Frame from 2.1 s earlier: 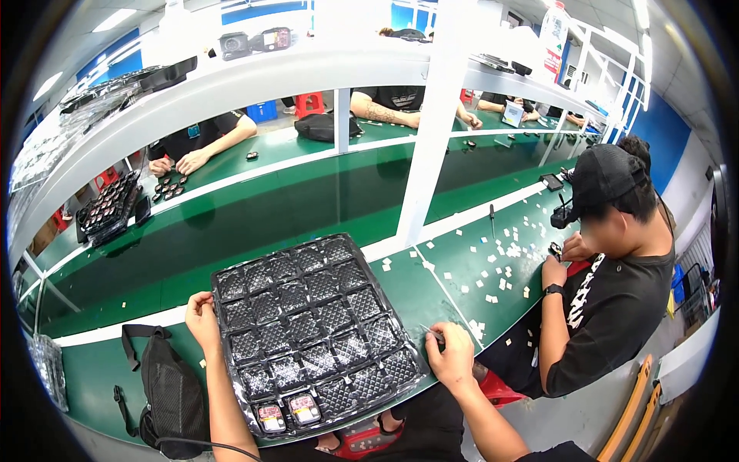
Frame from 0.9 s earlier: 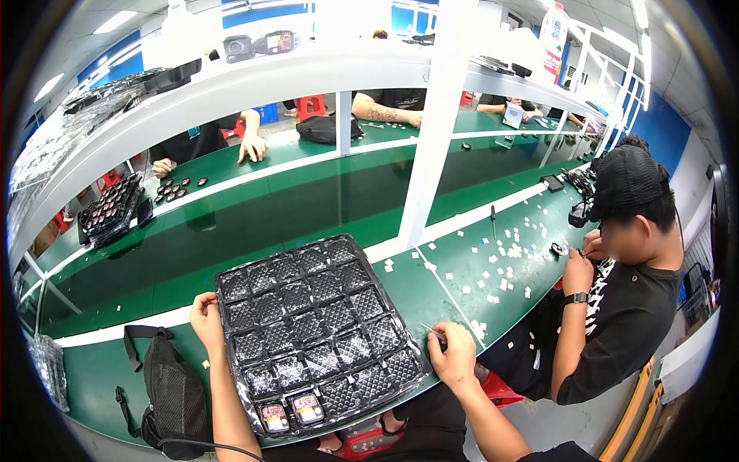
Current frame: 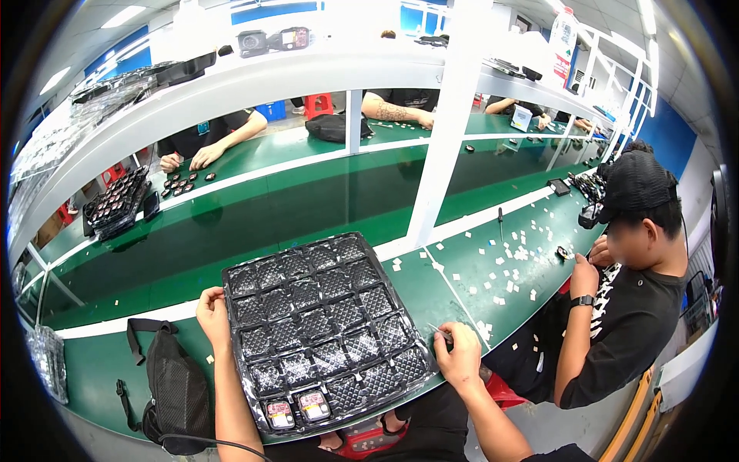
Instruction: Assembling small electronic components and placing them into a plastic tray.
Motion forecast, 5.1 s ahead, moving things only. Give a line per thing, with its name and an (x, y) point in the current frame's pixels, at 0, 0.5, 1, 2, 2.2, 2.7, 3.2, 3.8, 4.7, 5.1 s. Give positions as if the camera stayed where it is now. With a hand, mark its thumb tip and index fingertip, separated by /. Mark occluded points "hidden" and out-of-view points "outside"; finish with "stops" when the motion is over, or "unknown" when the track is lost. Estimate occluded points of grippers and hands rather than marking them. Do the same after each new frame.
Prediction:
metal tweezers: (442, 333) (442, 332) (439, 334) (445, 408) (446, 430) (406, 434) (388, 435) stops
small black module with red circuit board: hidden hidden (482, 315) (461, 353) (410, 432) (385, 447) (377, 444) (379, 443) stops
left hand: (218, 298)/(222, 290) (219, 297)/(222, 290) (197, 302)/(199, 291) outside/(377, 458) outside/(363, 422) outside/(364, 428) outside/(356, 428) outside/(359, 427) stops
right hand: (439, 336)/(443, 331) (439, 334)/(444, 332) (438, 337)/(443, 331) (447, 374)/(472, 346) (404, 457)/(424, 410) outside/(397, 427) (399, 438)/(394, 427) stops

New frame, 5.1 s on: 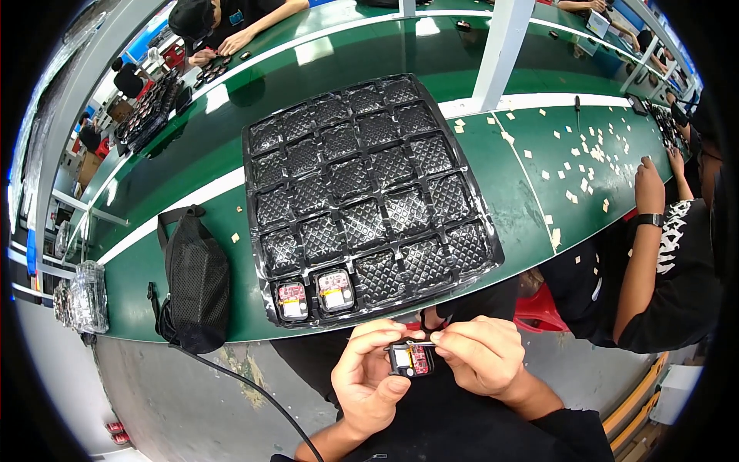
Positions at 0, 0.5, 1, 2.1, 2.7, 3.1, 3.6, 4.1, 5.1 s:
metal tweezers: (424, 344) (422, 344) (426, 346) (501, 284) (525, 246) (534, 229) (541, 233) (477, 421) (438, 347)
small black module with red circuit board: (411, 359) (412, 360) (412, 362) (408, 370) (375, 282) stops
small black module with red circuit board: hidden hidden (541, 210) (541, 210) (541, 210) (537, 213) (529, 227) (447, 401) (417, 361)
left hand: (406, 387)/(391, 330) (410, 388)/(390, 332) (412, 390)/(393, 332) (413, 399)/(384, 347) (392, 307)/(380, 297) (398, 323)/(389, 299) (432, 373)/(423, 366) (427, 389)/(464, 371) (417, 391)/(406, 329)
right hand: (432, 348)/(438, 335) (430, 348)/(436, 335) (431, 349)/(437, 337) (499, 288)/(507, 276) (525, 228)/(540, 212) (526, 226)/(540, 217) (515, 239)/(538, 221) (442, 408)/(438, 379) (446, 351)/(456, 345)

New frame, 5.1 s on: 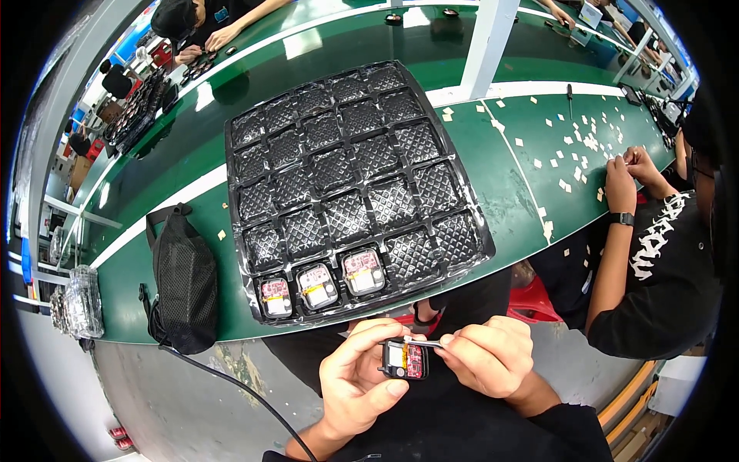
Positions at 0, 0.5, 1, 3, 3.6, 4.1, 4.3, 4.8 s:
metal tweezers: (428, 343) (427, 340) (430, 340) (482, 230) (483, 247) (510, 230) (532, 275) (493, 366)
small black module with red circuit board: (405, 359) (404, 357) (407, 356) (361, 273) stops
small black module with red circuit board: hidden hidden hidden hidden (517, 211) (516, 218) (518, 240) (449, 346)
left hand: (408, 389)/(395, 325) (412, 385)/(391, 321) (417, 381)/(392, 321) (296, 303)/(265, 279) (319, 331)/(282, 312) (417, 370)/(395, 353) (431, 366)/(422, 341) (407, 382)/(416, 304)
right hand: (437, 346)/(447, 341) (431, 344)/(443, 334) (434, 345)/(445, 334) (479, 229)/(486, 223) (477, 248)/(488, 234) (503, 233)/(519, 216) (504, 270)/(528, 235) (442, 376)/(464, 333)

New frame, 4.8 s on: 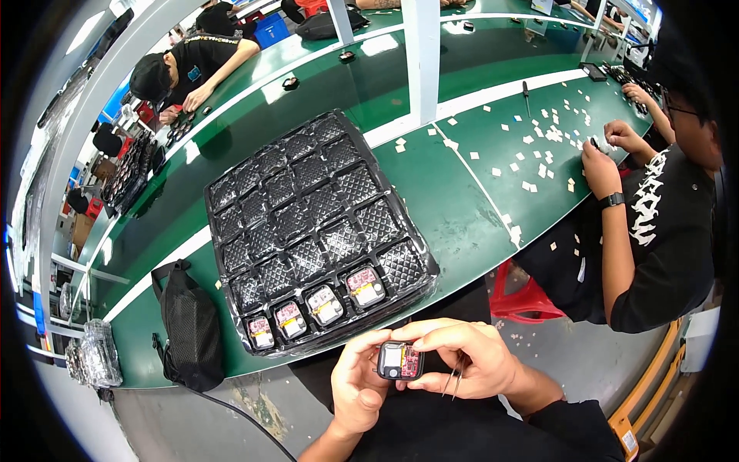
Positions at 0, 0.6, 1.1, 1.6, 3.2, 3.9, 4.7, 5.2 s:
metal tweezers: (455, 377) (407, 362) (397, 360) stops
small black module with red circuit board: (400, 362) (368, 372) (368, 374) (376, 372) hidden hidden (376, 370) (377, 368)
left hand: (368, 395)/(382, 327) (382, 405)/(359, 348) (390, 404)/(367, 348) (404, 396)/(378, 348) unknown
right hand: (409, 389)/(417, 349) (403, 377)/(402, 346) (402, 368)/(402, 351) (405, 363)/(406, 350) stops

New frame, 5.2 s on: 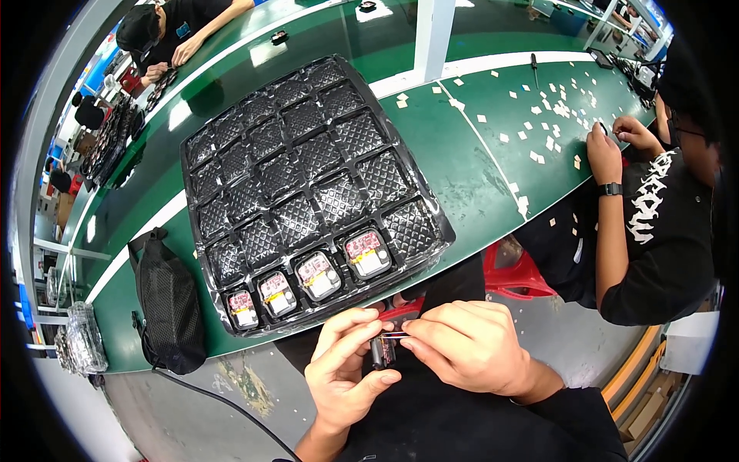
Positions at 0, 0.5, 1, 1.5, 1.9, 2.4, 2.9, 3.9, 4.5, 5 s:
metal tweezers: (398, 335) (391, 335) (386, 337) (393, 329) (384, 328) (386, 333) (387, 332) (389, 330) (384, 333) (423, 321)
small black module with red circuit board: (382, 351) (378, 352) (377, 351) (367, 345) (372, 345) (376, 347) (378, 348) (381, 346) (377, 348) (384, 359)
left hand: (405, 380)/(376, 321) (397, 379)/(371, 322) (387, 379)/(368, 321) (357, 371)/(350, 313) (373, 373)/(359, 316) (381, 374)/(362, 317) (386, 375)/(362, 319) (394, 370)/(364, 314) (390, 372)/(361, 318) (398, 392)/(367, 337)

